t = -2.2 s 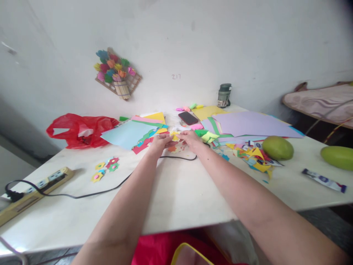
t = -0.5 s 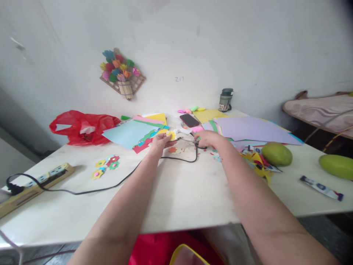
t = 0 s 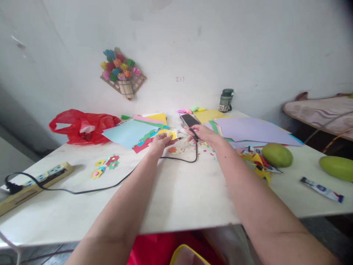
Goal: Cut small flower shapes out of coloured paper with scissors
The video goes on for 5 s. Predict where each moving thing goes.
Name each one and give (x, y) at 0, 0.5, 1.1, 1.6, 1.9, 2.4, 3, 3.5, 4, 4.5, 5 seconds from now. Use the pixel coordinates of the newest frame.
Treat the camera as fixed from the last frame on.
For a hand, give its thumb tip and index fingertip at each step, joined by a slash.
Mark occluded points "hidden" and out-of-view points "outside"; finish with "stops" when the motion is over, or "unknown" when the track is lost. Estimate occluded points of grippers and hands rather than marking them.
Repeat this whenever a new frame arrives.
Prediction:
black-handled scissors: (192, 132) (187, 136) (185, 138) stops
right hand: (185, 133)/(187, 133) (183, 140)/(188, 142) (185, 142)/(186, 145) (183, 142)/(185, 146) (183, 141)/(187, 145) (184, 143)/(186, 145) stops

